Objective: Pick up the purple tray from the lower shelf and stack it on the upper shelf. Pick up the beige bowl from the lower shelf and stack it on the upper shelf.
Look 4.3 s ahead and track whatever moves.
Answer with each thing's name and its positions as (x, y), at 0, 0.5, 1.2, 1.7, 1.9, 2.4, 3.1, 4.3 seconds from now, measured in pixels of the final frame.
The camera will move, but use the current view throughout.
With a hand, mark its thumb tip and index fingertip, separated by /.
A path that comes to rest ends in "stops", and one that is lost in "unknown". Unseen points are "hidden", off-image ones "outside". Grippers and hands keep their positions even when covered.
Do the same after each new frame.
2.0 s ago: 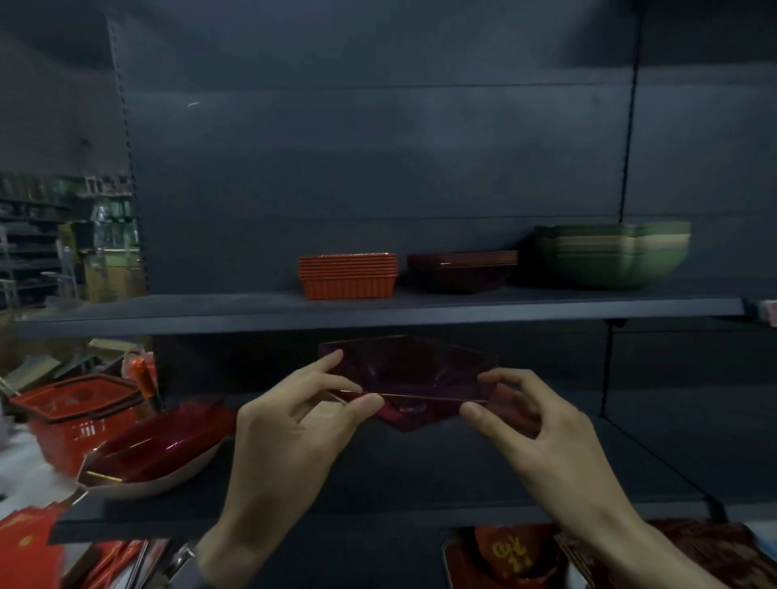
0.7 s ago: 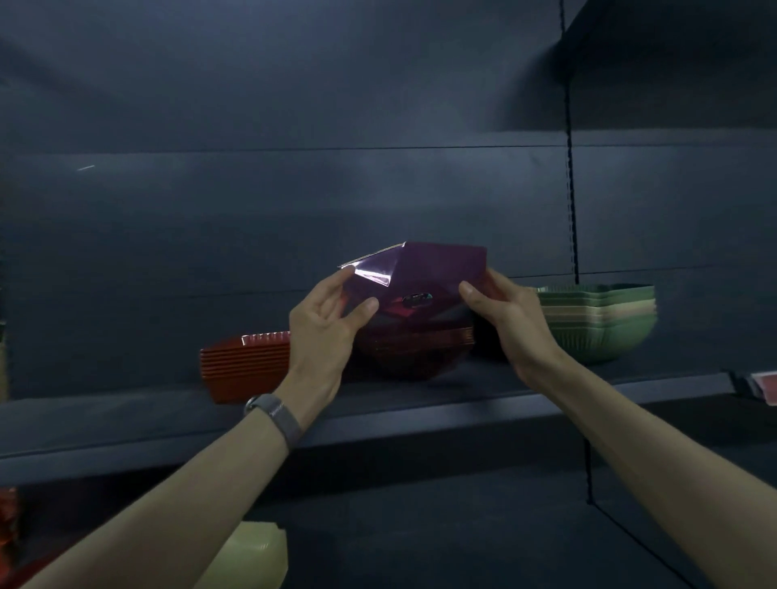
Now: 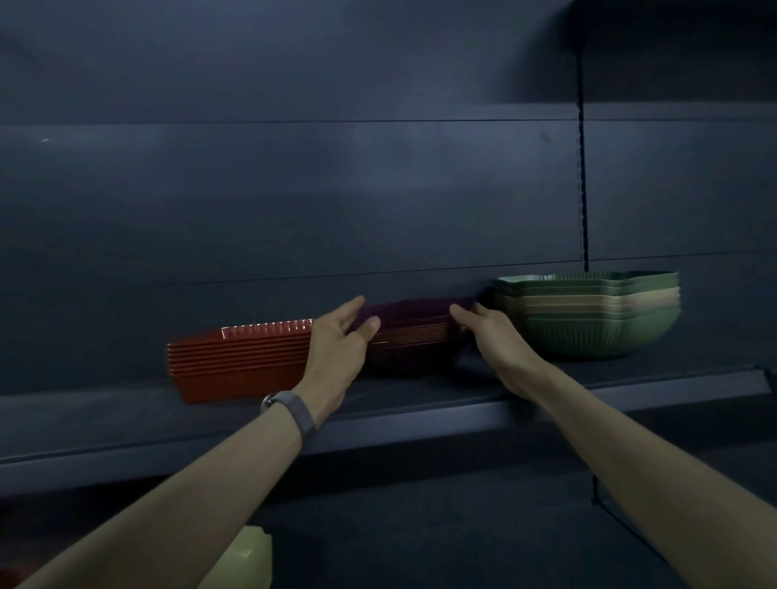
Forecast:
beige ribbed octagonal bowl: (244, 560) (244, 560) (244, 560) (244, 560) (244, 560) outside outside outside
left hand: (376, 322)/(361, 297) (382, 328)/(362, 313) (345, 385)/(357, 364) (226, 557)/(244, 530) outside/(199, 587) outside outside outside
right hand: (447, 301)/(448, 299) (457, 307)/(473, 301) (441, 357)/(442, 339) (308, 540)/(304, 512) (285, 588)/(279, 588) outside/(247, 588) outside/(246, 575) outside

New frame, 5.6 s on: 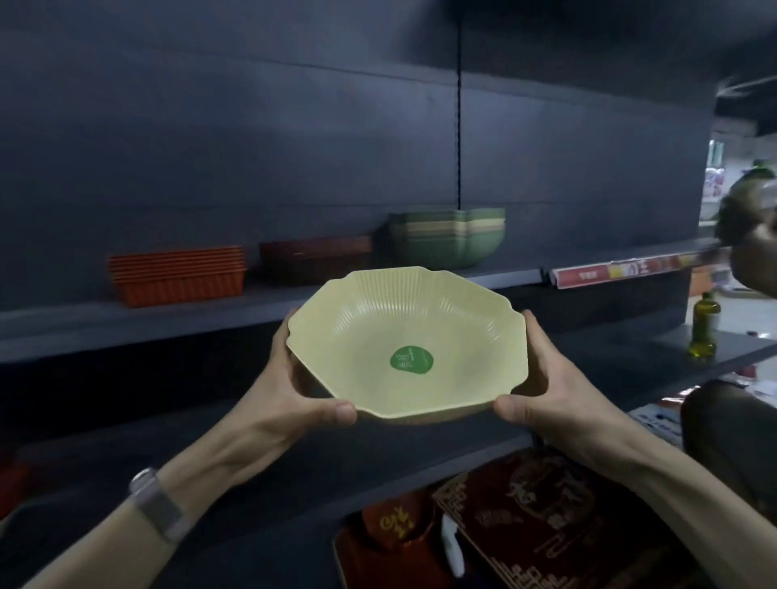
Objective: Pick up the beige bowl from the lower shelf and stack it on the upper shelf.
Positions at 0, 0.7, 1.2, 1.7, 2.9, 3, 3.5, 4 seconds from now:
beige ribbed octagonal bowl: (408, 345) (482, 170) (460, 171) (457, 193) (447, 206) stops
left hand: (360, 437)/(326, 298) (441, 191)/(419, 158) (444, 162)/(418, 160) (460, 175)/(431, 192) (453, 201)/(420, 208) (451, 200)/(420, 207) (436, 214)/(415, 215) (339, 272)/(352, 271)
right hand: (501, 418)/(506, 296) (532, 191)/(535, 164) (510, 164)/(502, 167) (509, 166)/(509, 179) (477, 195)/(505, 193) (476, 194)/(505, 193) (476, 221)/(483, 219) (368, 274)/(359, 271)

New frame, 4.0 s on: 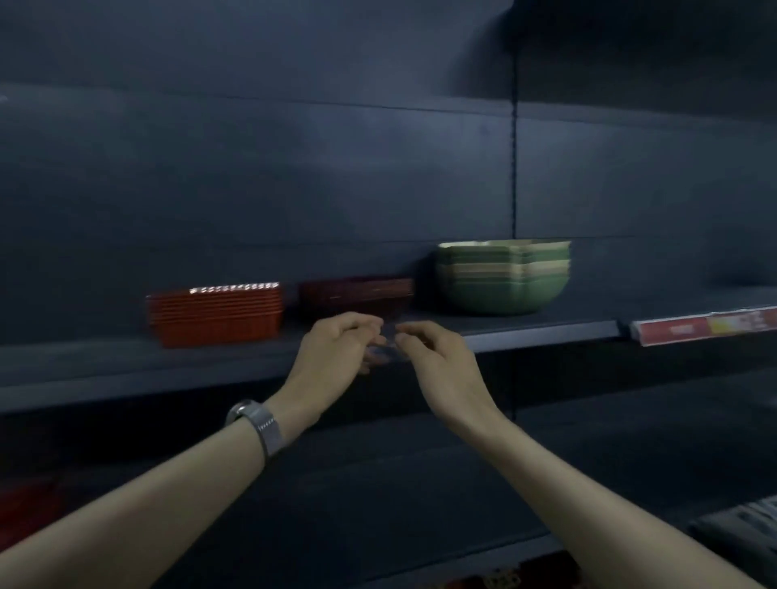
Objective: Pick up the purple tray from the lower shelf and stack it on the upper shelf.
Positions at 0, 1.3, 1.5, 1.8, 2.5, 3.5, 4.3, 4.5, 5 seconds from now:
translucent purple faceted tray: hidden outside outside outside outside outside (167, 414) (234, 315) (340, 229)
left hand: (371, 326)/(386, 324) outside outside outside outside outside (84, 522)/(84, 381) (192, 395)/(174, 301) (318, 267)/(298, 224)
right hand: (402, 331)/(394, 324) (2, 563)/(7, 525) outside outside outside outside/(104, 525) (295, 456)/(296, 381) (346, 358)/(343, 294) (400, 254)/(389, 223)

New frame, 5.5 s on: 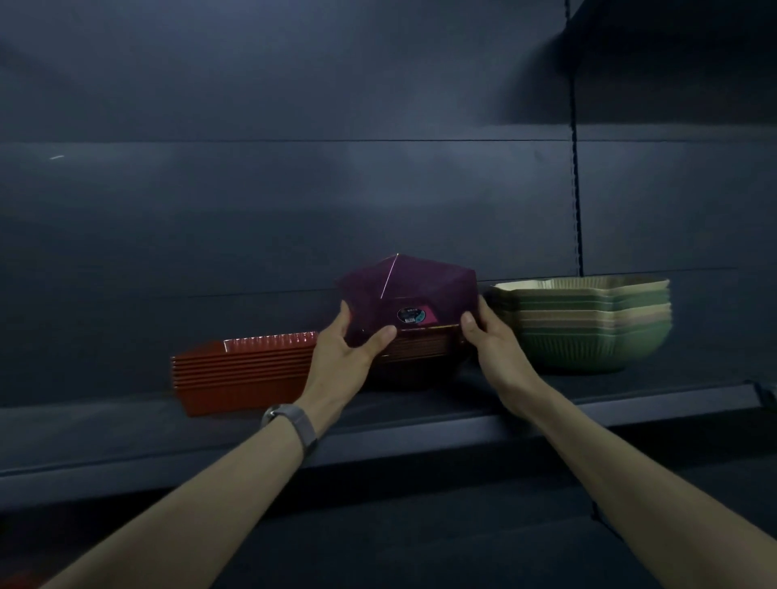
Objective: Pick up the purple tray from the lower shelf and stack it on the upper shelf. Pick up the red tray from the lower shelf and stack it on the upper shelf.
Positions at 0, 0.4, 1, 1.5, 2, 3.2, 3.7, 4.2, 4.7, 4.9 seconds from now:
translucent purple faceted tray: (408, 299) (406, 323) (408, 342) (409, 341) (403, 344) hidden hidden hidden hidden hidden
left hand: (399, 329)/(375, 297) (393, 324)/(367, 313) (394, 334)/(356, 325) (389, 339)/(358, 328) (374, 350)/(348, 333) outside outside outside outside outside
right hand: (463, 310)/(461, 283) (457, 315)/(457, 301) (454, 324)/(465, 318) (451, 324)/(472, 316) (453, 335)/(458, 324) outside outside outside outside outside

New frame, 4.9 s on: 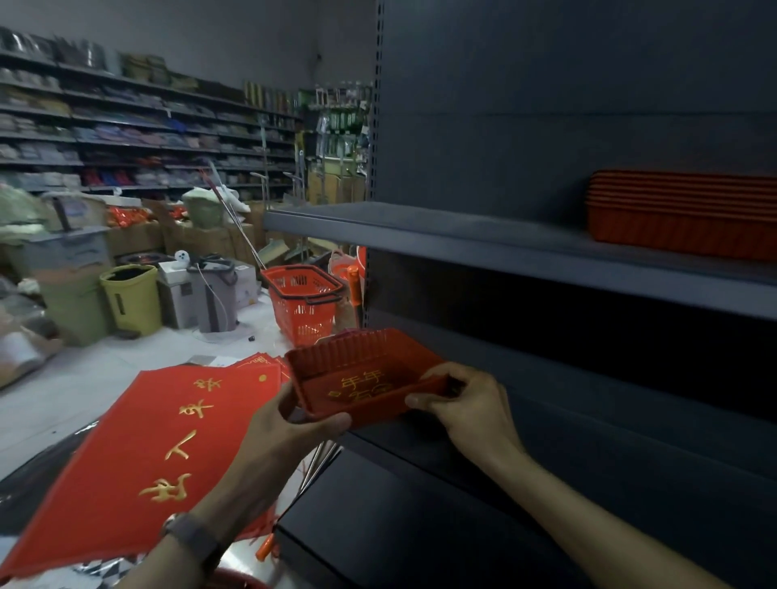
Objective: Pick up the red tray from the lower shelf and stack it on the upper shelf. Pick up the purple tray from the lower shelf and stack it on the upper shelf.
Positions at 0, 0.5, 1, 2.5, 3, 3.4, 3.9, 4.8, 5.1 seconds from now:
red rectangular tray with gold characters: (364, 376) (347, 331) (577, 142) (687, 163) (684, 181) (682, 180) (671, 180) (682, 177) (682, 177)
translucent purple faceted tray: (389, 372) (389, 372) (389, 372) (389, 372) (389, 372) (389, 372) (389, 372) (389, 372) (369, 366)
left hand: (355, 430)/(340, 382) (307, 442)/(287, 340) (524, 226)/(511, 96) (641, 143)/(637, 141) (631, 169)/(622, 168) (642, 161)/(639, 160) (641, 160)/(616, 154) (394, 313)/(415, 304) (330, 367)/(349, 367)
right hand: (407, 399)/(417, 387) (432, 382)/(455, 316) (721, 219)/outside outside (771, 167)/outside (753, 181)/(764, 177) (771, 185)/(776, 175) (469, 314)/(454, 301) (423, 375)/(416, 380)

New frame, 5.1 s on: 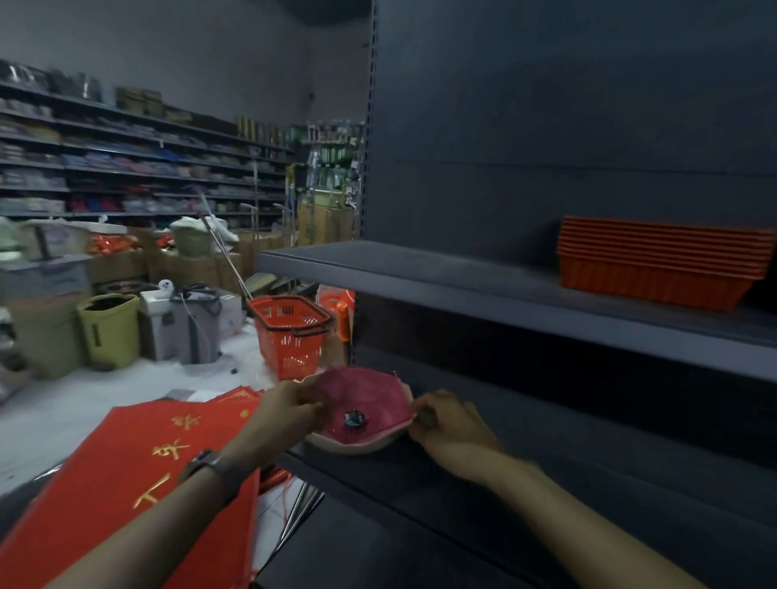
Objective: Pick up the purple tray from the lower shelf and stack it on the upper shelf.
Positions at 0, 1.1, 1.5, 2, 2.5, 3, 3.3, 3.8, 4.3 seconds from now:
translucent purple faceted tray: (357, 404) (354, 419) (360, 422) (369, 408) (343, 401) (361, 317) (447, 255) (682, 184) outside
left hand: (319, 412)/(338, 412) (352, 449)/(360, 449) (334, 444)/(354, 440) (345, 432)/(348, 422) (315, 471)/(303, 474) (318, 468)/(303, 471) (520, 399)/(509, 393) outside outside
right hand: (414, 421)/(407, 426) (419, 422)/(412, 418) (430, 428)/(417, 420) (432, 421)/(429, 421) (421, 448)/(425, 445) (487, 434)/(497, 438) (738, 391)/(760, 378) outside outside

